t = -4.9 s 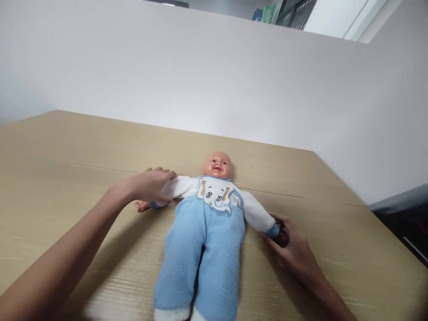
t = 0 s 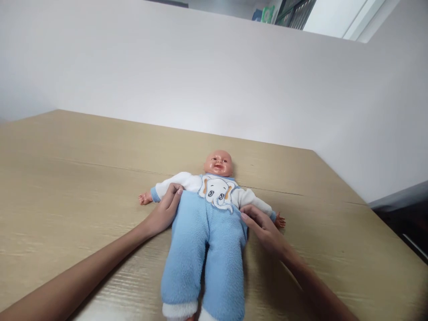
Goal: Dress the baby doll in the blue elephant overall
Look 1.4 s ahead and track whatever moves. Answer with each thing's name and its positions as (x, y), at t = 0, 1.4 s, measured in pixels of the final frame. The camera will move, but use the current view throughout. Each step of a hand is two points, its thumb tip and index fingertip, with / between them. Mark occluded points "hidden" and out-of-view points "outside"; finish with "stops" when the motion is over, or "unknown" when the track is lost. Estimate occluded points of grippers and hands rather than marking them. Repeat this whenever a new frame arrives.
left hand: (182, 189)/(184, 194) (249, 210)/(254, 194)
right hand: (240, 213)/(239, 217) (270, 219)/(275, 207)

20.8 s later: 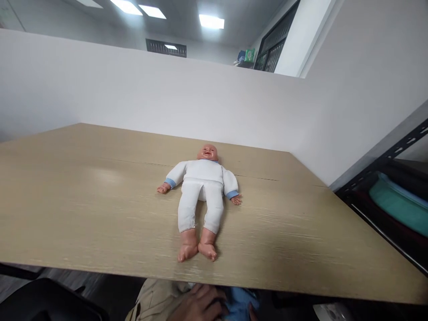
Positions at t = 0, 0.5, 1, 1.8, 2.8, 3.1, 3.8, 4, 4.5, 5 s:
blue elephant overall: hidden hidden (242, 257) (213, 189) (210, 189) (208, 189) (207, 195) (207, 196) (214, 189) (214, 196)

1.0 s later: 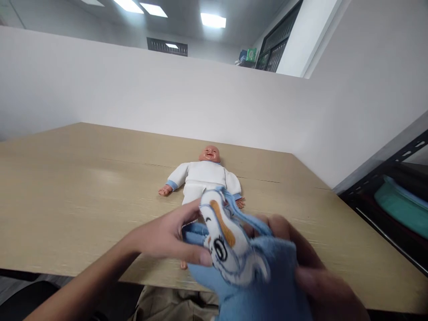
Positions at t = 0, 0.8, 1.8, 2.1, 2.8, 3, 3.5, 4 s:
blue elephant overall: (251, 272) (217, 194) (214, 194) (212, 193) (211, 200) (211, 201) (218, 194) (218, 202)
left hand: (210, 265)/(228, 212) (219, 169)/(215, 159) (206, 186)/(216, 170) (205, 182)/(214, 169) unknown
right hand: (301, 257)/(283, 250) (239, 162)/(236, 163) (233, 186)/(230, 169) (225, 178)/(219, 159) (230, 213)/(213, 208) (227, 213)/(217, 205) (233, 202)/(211, 183) unknown

